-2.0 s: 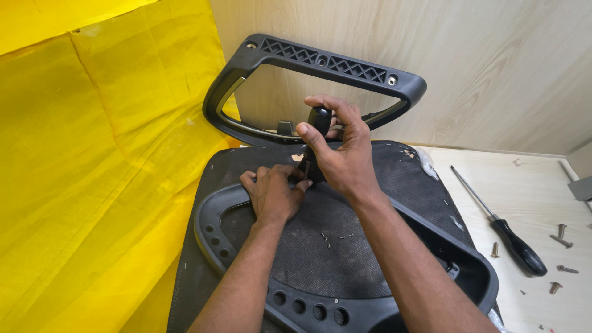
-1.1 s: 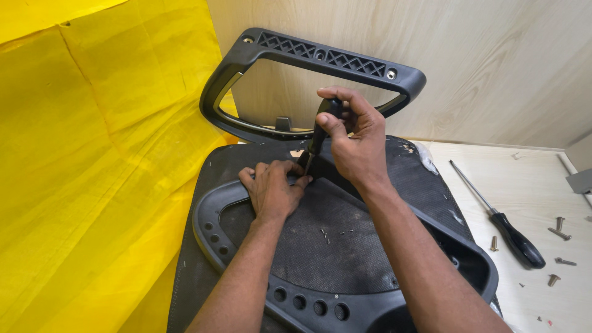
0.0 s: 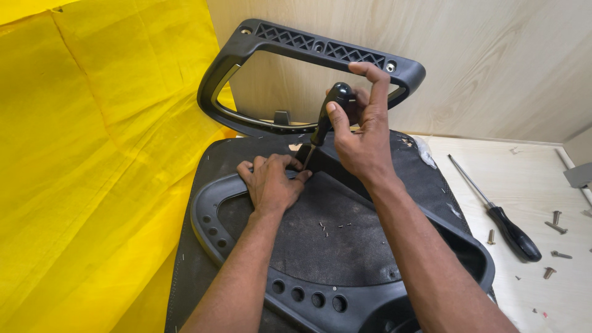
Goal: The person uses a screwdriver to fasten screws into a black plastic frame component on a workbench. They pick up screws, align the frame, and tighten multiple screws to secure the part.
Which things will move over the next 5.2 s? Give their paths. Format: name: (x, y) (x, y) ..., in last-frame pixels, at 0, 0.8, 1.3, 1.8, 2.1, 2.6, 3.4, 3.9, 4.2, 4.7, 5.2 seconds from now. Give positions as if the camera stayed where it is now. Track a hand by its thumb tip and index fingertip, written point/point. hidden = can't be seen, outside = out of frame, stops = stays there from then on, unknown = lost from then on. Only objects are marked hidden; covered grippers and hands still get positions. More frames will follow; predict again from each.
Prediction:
black-handled screwdriver: (325, 125) (311, 126) (314, 124) (318, 125) (313, 124) (313, 125) (313, 129) (316, 126) (317, 125) (318, 129) (313, 130)
right hand: (330, 109)/(344, 79) (310, 110)/(312, 80) (314, 108)/(317, 80) (308, 106)/(322, 80) (314, 104)/(313, 76) (310, 106)/(310, 78) (306, 114)/(311, 85) (304, 111)/(314, 84) (322, 112)/(318, 74) (311, 109)/(320, 88) (306, 107)/(313, 87)

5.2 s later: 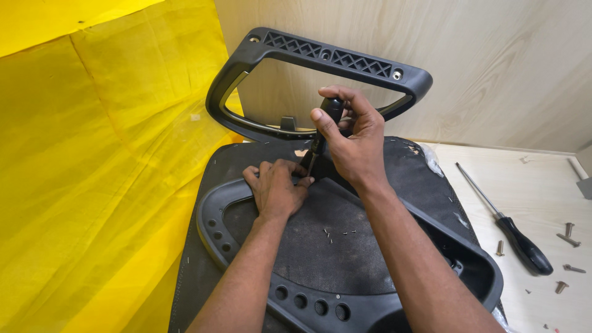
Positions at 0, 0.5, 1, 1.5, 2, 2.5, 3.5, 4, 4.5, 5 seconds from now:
right hand: (315, 113)/(322, 94) (323, 112)/(325, 86) (325, 115)/(327, 88) (315, 113)/(324, 92) (318, 115)/(323, 88) (322, 116)/(324, 91) (326, 114)/(330, 86) (332, 115)/(332, 88) (314, 117)/(327, 91) (324, 116)/(330, 89)

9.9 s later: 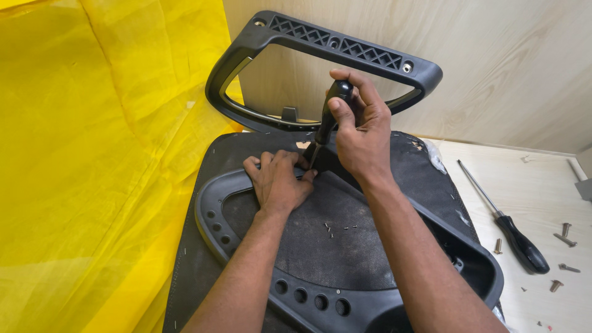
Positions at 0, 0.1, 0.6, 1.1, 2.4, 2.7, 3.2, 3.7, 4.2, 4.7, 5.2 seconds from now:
right hand: (330, 98)/(333, 73) (336, 98)/(335, 74) (329, 101)/(340, 73) (328, 100)/(336, 72) (324, 100)/(335, 79) (330, 98)/(336, 70) (323, 99)/(331, 80) (316, 105)/(332, 80) (329, 104)/(338, 79) (330, 107)/(345, 73) (330, 106)/(347, 71)

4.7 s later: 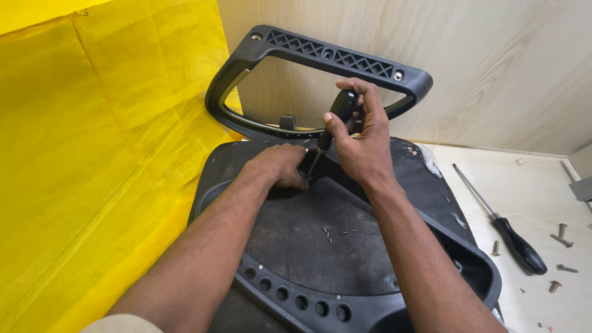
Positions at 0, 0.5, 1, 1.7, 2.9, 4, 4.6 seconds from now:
black-handled screwdriver: (330, 130) (331, 128) (332, 128) (332, 130) (328, 131) (317, 132) (320, 135)
left hand: (304, 190)/(299, 165) (303, 188)/(308, 170) (307, 187)/(302, 153) (306, 191)/(306, 159) (302, 188)/(301, 163) (305, 188)/(316, 147) (304, 188)/(311, 147)
right hand: (325, 117)/(339, 84) (325, 115)/(340, 82) (327, 109)/(342, 83) (332, 116)/(353, 80) (328, 119)/(344, 82) (311, 124)/(322, 87) (313, 118)/(325, 93)

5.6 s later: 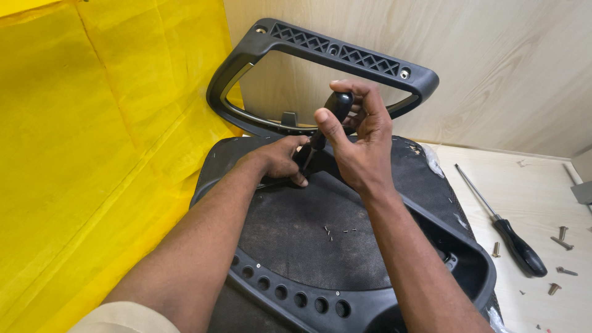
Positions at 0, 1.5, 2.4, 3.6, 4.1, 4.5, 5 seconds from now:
black-handled screwdriver: (323, 130) (332, 128) (330, 136) (333, 148) (333, 189) (317, 199) (309, 212)
left hand: (306, 185)/(315, 148) (301, 177)/(289, 157) (300, 173)/(292, 159) (300, 175)/(294, 166) (313, 178)/(313, 174) (308, 176)/(307, 170) (300, 168)/(302, 169)
right hand: (319, 113)/(332, 89) (346, 102)/(353, 79) (339, 111)/(345, 89) (347, 117)/(358, 102) (334, 141)/(353, 133) (312, 153)/(330, 145) (305, 174)/(311, 161)

